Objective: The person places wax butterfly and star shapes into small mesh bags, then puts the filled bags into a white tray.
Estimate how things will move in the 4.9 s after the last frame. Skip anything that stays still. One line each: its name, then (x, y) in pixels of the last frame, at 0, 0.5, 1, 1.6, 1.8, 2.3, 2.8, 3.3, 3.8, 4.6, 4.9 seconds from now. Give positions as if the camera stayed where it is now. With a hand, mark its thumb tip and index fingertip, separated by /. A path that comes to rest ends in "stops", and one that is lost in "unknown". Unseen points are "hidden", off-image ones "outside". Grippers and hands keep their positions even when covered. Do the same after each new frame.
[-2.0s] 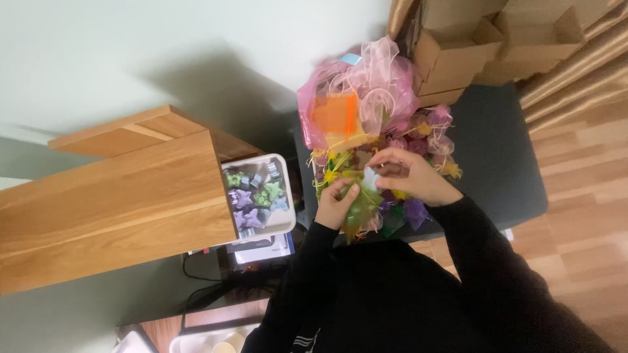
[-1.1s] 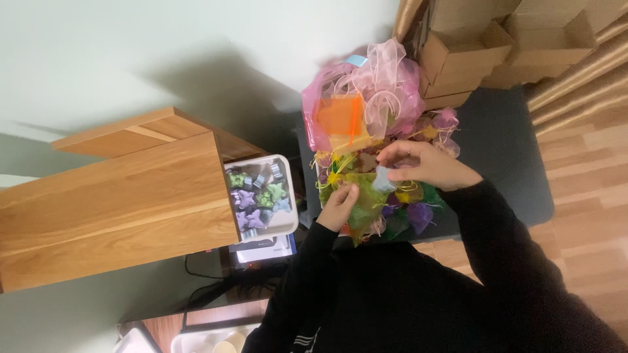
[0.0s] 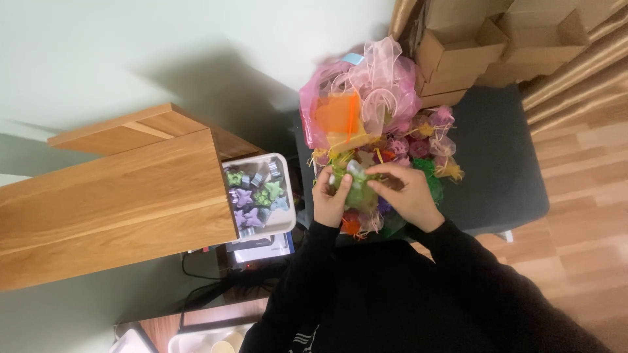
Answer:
green mesh bag: (359, 192) (361, 191) (361, 190) (364, 182) (366, 181) (380, 168) (376, 165) hidden hidden hidden hidden
light blue wax butterfly with label: (356, 173) (360, 179) (362, 182) (363, 179) (363, 178) (384, 166) hidden hidden hidden hidden hidden
orange mesh bag: (338, 114) (338, 114) (338, 114) (338, 114) (338, 114) (338, 114) (338, 114) (338, 114) (356, 106) (341, 94) (338, 105)
left hand: (348, 176)/(347, 168) (342, 178)/(346, 168) (339, 181)/(343, 171) (336, 175)/(337, 172) (322, 170)/(325, 171) (347, 158)/(351, 161) (345, 177)/(342, 185) (332, 161)/(326, 155) (322, 150)/(315, 130) (323, 141)/(312, 125) (322, 142)/(306, 129)
right hand: (371, 185)/(368, 173) (382, 183)/(376, 178) (392, 192)/(379, 184) (394, 178)/(389, 170) (410, 169)/(408, 164) (433, 146)/(432, 139) (378, 155)/(374, 149) (361, 155)/(356, 150) (339, 144)/(337, 133) (325, 135)/(322, 128) (343, 114)/(342, 112)

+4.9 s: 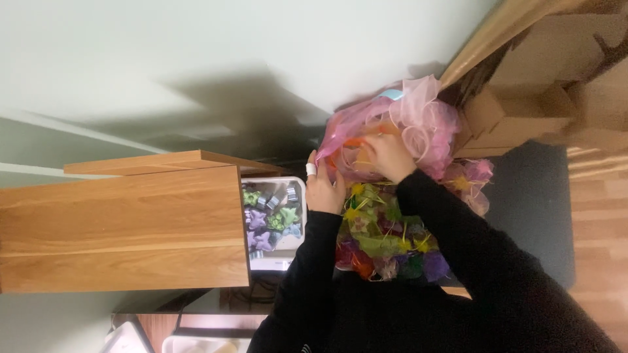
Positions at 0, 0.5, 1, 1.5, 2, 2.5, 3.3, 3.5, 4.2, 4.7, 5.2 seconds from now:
orange mesh bag: (361, 143) (407, 166) (377, 232) (349, 277) (342, 278) (328, 274) (291, 287) (281, 284) (252, 286) (226, 284) (269, 264)
left hand: (338, 173)/(323, 157) (351, 192)/(342, 174) (362, 237)/(363, 235) (356, 255)/(340, 267) (355, 265)/(337, 270) (328, 270)/(317, 258) (300, 278)/(290, 271) (299, 280)/(284, 271) (278, 277)/(252, 257) (254, 275)/(220, 261) (295, 265)/(267, 239)
right hand: (363, 145)/(363, 142) (421, 157)/(411, 148) (384, 236)/(403, 204) (350, 288)/(346, 254) (341, 291)/(342, 240) (345, 268)/(343, 261) (305, 284)/(300, 273) (299, 284)/(290, 268) (272, 264)/(266, 253) (258, 257)/(247, 243) (297, 263)/(291, 234)

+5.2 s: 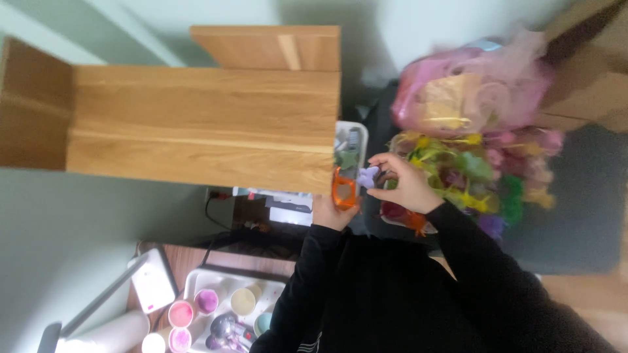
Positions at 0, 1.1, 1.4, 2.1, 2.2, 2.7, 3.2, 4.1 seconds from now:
orange mesh bag: (343, 190) (405, 182) (411, 185) (355, 188) (343, 190) (321, 202) (341, 187) (433, 176)
purple wax butterfly: (368, 176) (411, 180) (411, 189) (354, 196) (343, 199) hidden hidden (425, 183)
green wax shape: hidden hidden hidden hidden hidden hidden (354, 155) (461, 160)
left hand: (360, 201)/(338, 169) (424, 190)/(402, 150) (433, 196)/(411, 151) (374, 200)/(345, 171) (363, 200)/(334, 175) (340, 204)/(315, 183) (353, 199)/(336, 184) (440, 189)/(427, 156)
right hand: (371, 192)/(370, 163) (419, 203)/(413, 188) (424, 193)/(424, 189) (374, 181)/(373, 178) (370, 158)/(369, 156) (331, 172)/(327, 156) (348, 165)/(359, 150) (466, 165)/(457, 145)

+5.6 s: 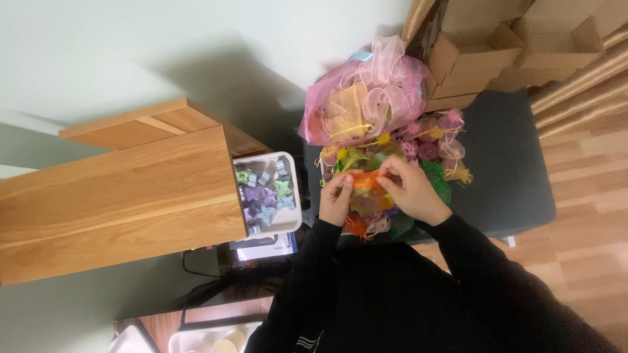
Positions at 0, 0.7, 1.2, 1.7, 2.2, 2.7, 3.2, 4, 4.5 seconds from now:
orange mesh bag: (366, 191) (361, 178) (372, 183) (360, 166) (366, 174) stops
purple wax butterfly: (364, 203) hidden hidden (359, 178) (364, 184) stops
green wax shape: (366, 191) hidden hidden (357, 164) stops
green mesh bag: hidden hidden hidden hidden hidden (397, 116) (400, 105) (414, 81) (417, 119)
left hand: (351, 178)/(360, 173) (319, 164)/(331, 163) (356, 167)/(367, 170) (341, 166)/(334, 152) (350, 163)/(342, 151) (376, 141)/(380, 132) (387, 138)/(373, 111) (392, 139)/(377, 115) (393, 157)/(393, 143)
right hand: (380, 180)/(384, 176) (401, 179)/(397, 166) (379, 202)/(375, 164) (357, 169)/(364, 147) (374, 138)/(373, 130) (406, 127)/(401, 124) (410, 102)/(408, 92) (435, 84)/(439, 71) (446, 107)/(457, 92)

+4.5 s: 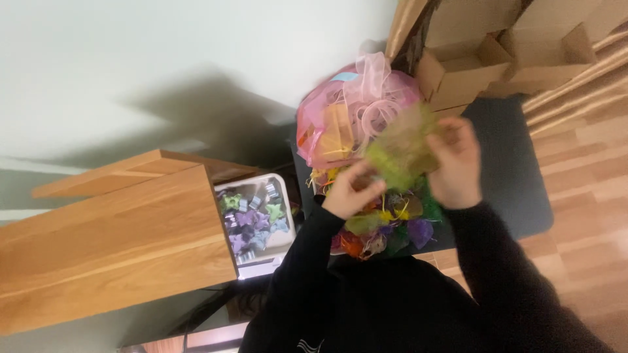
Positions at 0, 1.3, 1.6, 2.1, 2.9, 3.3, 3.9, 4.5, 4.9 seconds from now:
green mesh bag: (402, 149) (328, 221) (318, 228) (302, 242) (256, 281) (216, 298) (231, 283) (305, 238) (336, 218)
light blue wax star: hidden hidden hidden hidden hidden hidden hidden (316, 221) (338, 223)
left hand: (381, 187)/(381, 171) (319, 230)/(308, 208) (317, 232)/(305, 219) (310, 256)/(297, 243) (276, 285)/(249, 263) (231, 292)/(204, 289) (247, 282)/(218, 274) (319, 245)/(294, 226) (350, 227)/(327, 202)
right hand: (430, 140)/(440, 124) (340, 219)/(337, 207) (324, 240)/(318, 234) (313, 255)/(306, 234) (264, 282)/(256, 276) (238, 269)/(233, 255) (239, 264)/(231, 248) (326, 222)/(328, 210) (343, 224)/(347, 212)

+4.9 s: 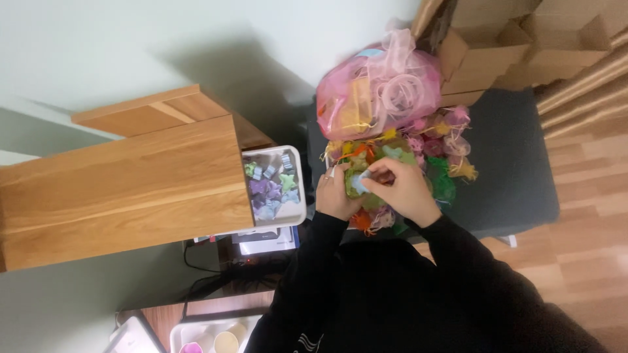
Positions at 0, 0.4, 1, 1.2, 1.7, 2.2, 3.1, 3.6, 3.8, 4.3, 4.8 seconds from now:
green mesh bag: (355, 183) (354, 180) (291, 200) (275, 206) (282, 205) (285, 194) (366, 177) (383, 185) (387, 184) (398, 186) (404, 183)
light blue wax star: (360, 182) (332, 191) (291, 204) (290, 203) (288, 201) (286, 198) (364, 181) (380, 189) (385, 188) (395, 189) (400, 187)
light blue wax butterfly: hidden hidden hidden hidden hidden (297, 160) (378, 166) (395, 178) (408, 172) (416, 175) (421, 176)
left hand: (369, 193)/(348, 166) (368, 182)/(353, 164) (305, 199)/(277, 182) (289, 202)/(260, 191) (289, 203)/(277, 194) (300, 193)/(273, 172) (390, 184)/(365, 146) (406, 194)/(383, 155) (412, 199)/(377, 151) (423, 200)/(374, 146) (427, 202)/(384, 147)
right hand: (365, 182)/(370, 173) (354, 185)/(359, 180) (310, 187)/(307, 177) (296, 193)/(288, 176) (288, 176)/(287, 169) (306, 170)/(305, 163) (390, 180)/(380, 168) (408, 179)/(398, 165) (417, 178)/(408, 162) (426, 185)/(433, 159) (429, 174)/(423, 162)

